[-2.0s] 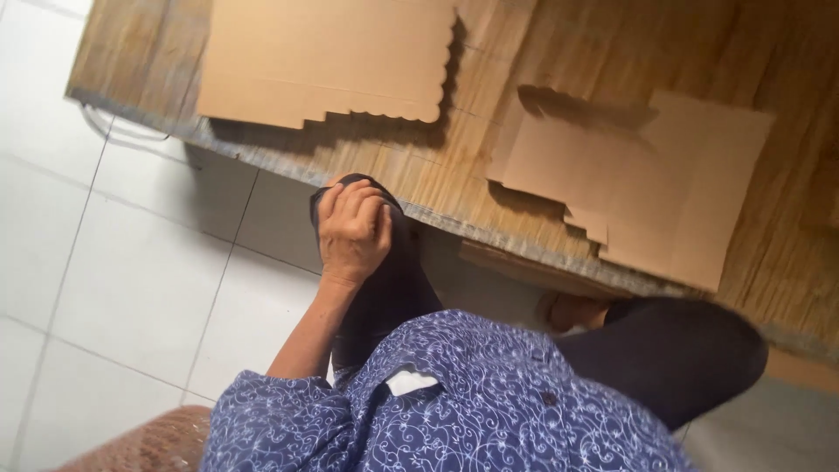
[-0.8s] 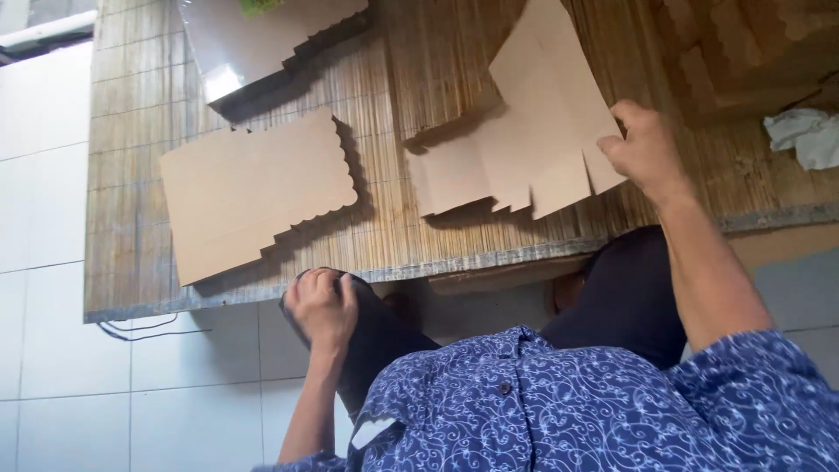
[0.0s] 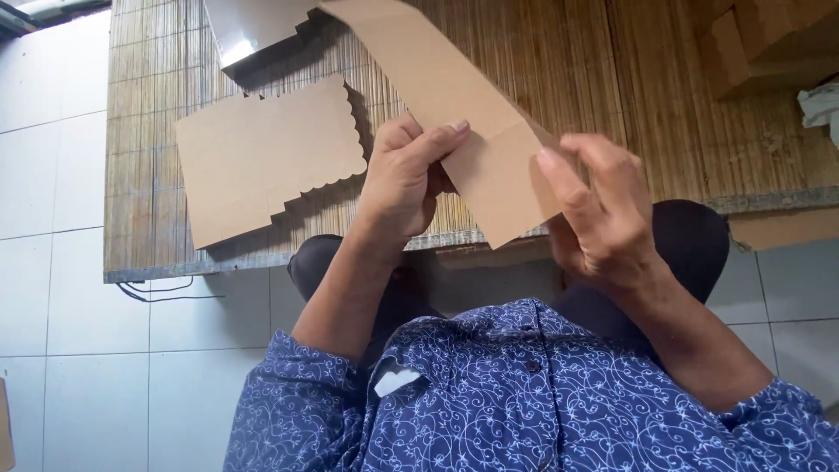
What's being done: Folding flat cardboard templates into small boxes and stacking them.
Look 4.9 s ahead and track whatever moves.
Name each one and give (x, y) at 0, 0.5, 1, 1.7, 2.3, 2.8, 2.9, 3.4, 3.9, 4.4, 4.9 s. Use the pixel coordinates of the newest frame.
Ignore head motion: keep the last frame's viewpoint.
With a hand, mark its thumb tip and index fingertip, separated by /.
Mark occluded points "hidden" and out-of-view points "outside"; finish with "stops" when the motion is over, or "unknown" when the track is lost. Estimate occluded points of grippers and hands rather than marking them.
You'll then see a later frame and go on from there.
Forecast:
brown cardboard box template: (472, 131) (485, 143) (517, 163) (525, 142) (519, 147) (508, 153) (507, 156) (507, 158) (503, 160) (493, 153) (490, 151)
left hand: (457, 124)/(457, 129) (491, 198)/(484, 161) (499, 188)/(501, 169) (529, 208)/(528, 181) (521, 219)/(523, 196) (524, 234)/(518, 219) (525, 235)/(519, 216) (513, 219)/(513, 208) (510, 217)/(504, 209) (521, 214)/(509, 209) (503, 205)/(507, 202)
right hand: (536, 194)/(541, 149) (573, 195)/(574, 184) (591, 203)/(598, 187) (559, 224)/(565, 210) (563, 209)/(568, 199) (563, 206)/(564, 202) (562, 204)/(562, 202) (551, 202)/(552, 201) (545, 202)/(543, 201) (548, 192)/(545, 192) (546, 194)/(548, 196)

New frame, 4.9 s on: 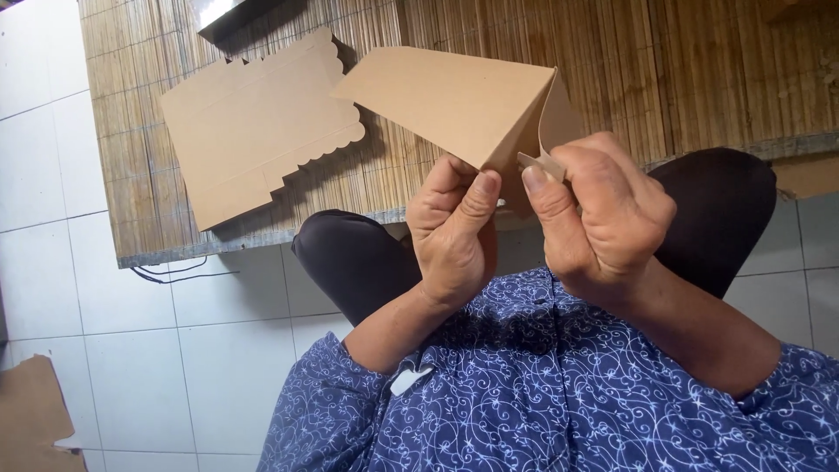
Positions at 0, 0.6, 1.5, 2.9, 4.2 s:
brown cardboard box template: (478, 113) (478, 115) (459, 125) (460, 107) (466, 113)
left hand: (490, 183)/(495, 179) (490, 188)/(493, 181) (461, 199)/(422, 172) (462, 193)/(463, 173) (479, 206)/(476, 195)
right hand: (538, 168)/(540, 170) (532, 169)/(533, 169) (555, 200)/(539, 185) (514, 183)/(518, 176) (523, 175)/(527, 169)

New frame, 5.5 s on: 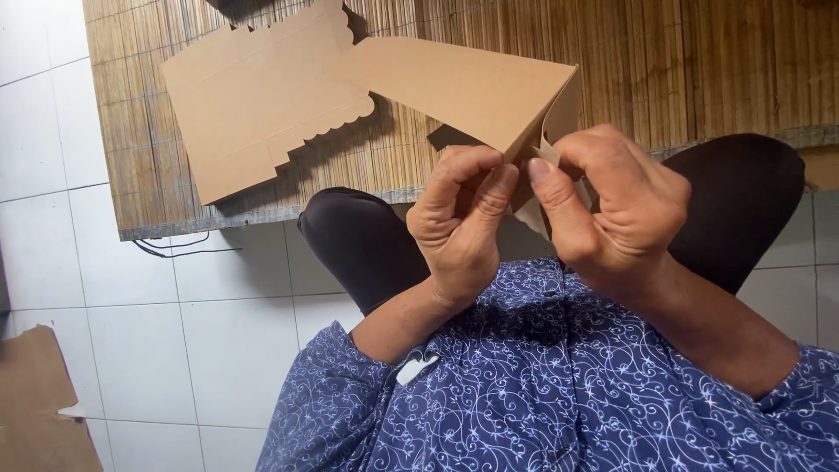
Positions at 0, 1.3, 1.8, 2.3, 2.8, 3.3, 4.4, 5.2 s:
brown cardboard box template: (492, 102) (483, 119) (493, 111) (491, 140) (541, 144) (455, 98) (521, 134) (613, 158)
left hand: (509, 177)/(504, 163) (504, 174)/(505, 160) (496, 182)/(499, 136) (505, 174)/(505, 134) (420, 153)/(491, 117) (453, 127)/(462, 107) (507, 131)/(523, 112) (591, 184)/(606, 181)
right hand: (543, 160)/(548, 169) (535, 163)/(530, 156) (529, 194)/(546, 166) (518, 209)/(535, 81) (586, 235)/(667, 130) (530, 229)/(567, 146) (539, 236)/(535, 188) (670, 154)/(669, 152)

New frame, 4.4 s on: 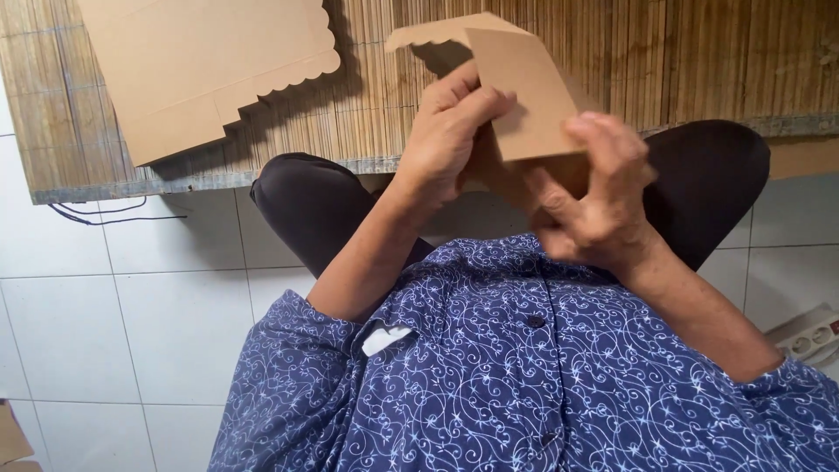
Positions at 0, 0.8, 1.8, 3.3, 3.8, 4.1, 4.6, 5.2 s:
brown cardboard box template: (518, 102) (608, 138) (545, 176) (525, 159) (542, 136) (516, 143) (508, 156) (500, 159)
left hand: (504, 97)/(521, 78) (583, 164)/(596, 162) (488, 204)/(512, 141) (499, 109)/(503, 122) (474, 76)/(477, 102) (463, 178)/(467, 181) (519, 188)/(517, 196) (520, 197)/(525, 203)
right hand: (525, 217)/(525, 165) (668, 139)/(667, 137) (599, 199)/(604, 174) (562, 113)/(560, 93) (585, 144)/(600, 148) (559, 224)/(582, 183) (590, 177)/(593, 181) (543, 206)/(549, 219)

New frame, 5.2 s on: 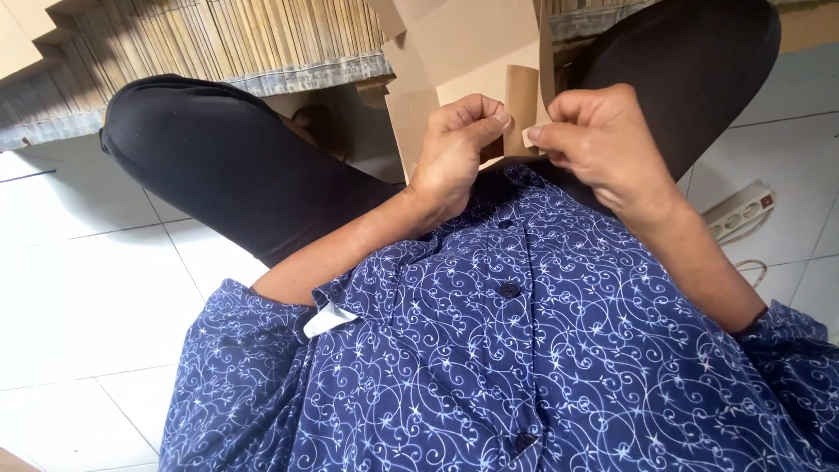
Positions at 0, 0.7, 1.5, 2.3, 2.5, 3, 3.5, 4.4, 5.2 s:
brown cardboard box template: (478, 68) (448, 73) (430, 80) (420, 84) (420, 84) (405, 91) (408, 90) (414, 97) (452, 199)
left hand: (504, 120)/(509, 127) (445, 121)/(442, 105) (414, 142)/(415, 144) (421, 146)/(421, 154) (410, 137)/(416, 143) (417, 164)/(427, 151) (409, 148)/(410, 148) (403, 140)/(403, 145) (367, 180)/(383, 187)
right hand: (533, 131)/(540, 149) (496, 117)/(509, 140) (451, 138)/(463, 156) (451, 139)/(477, 158) (454, 146)/(474, 167) (440, 139)/(457, 154) (432, 138)/(454, 156) (435, 131)/(457, 150) (570, 286)/(503, 151)

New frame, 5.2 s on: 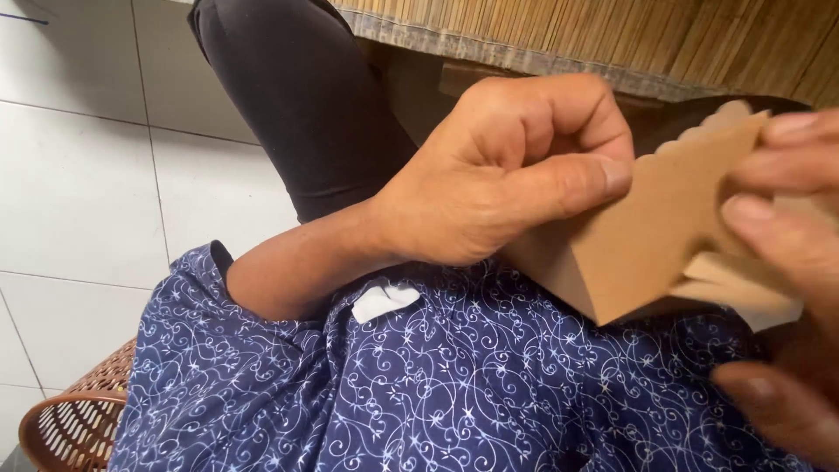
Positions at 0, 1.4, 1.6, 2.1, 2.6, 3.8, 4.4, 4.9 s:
brown cardboard box template: (662, 229) (667, 227) (636, 181) (589, 91) (564, 91) (509, 93) (499, 121) (442, 113)
left hand: (610, 177)/(607, 190) (643, 179)/(600, 228) (562, 173)/(608, 129) (516, 203)/(509, 225) (499, 204)/(508, 211) (471, 169)/(467, 198) (391, 148)/(384, 180) (374, 149)/(377, 175)
right hand: (710, 353)/(736, 204) (693, 303)/(692, 296) (653, 272)/(654, 249) (644, 196)/(630, 179) (562, 202)/(557, 232) (549, 198)/(516, 210) (550, 191)/(556, 164) (497, 228)/(480, 223)

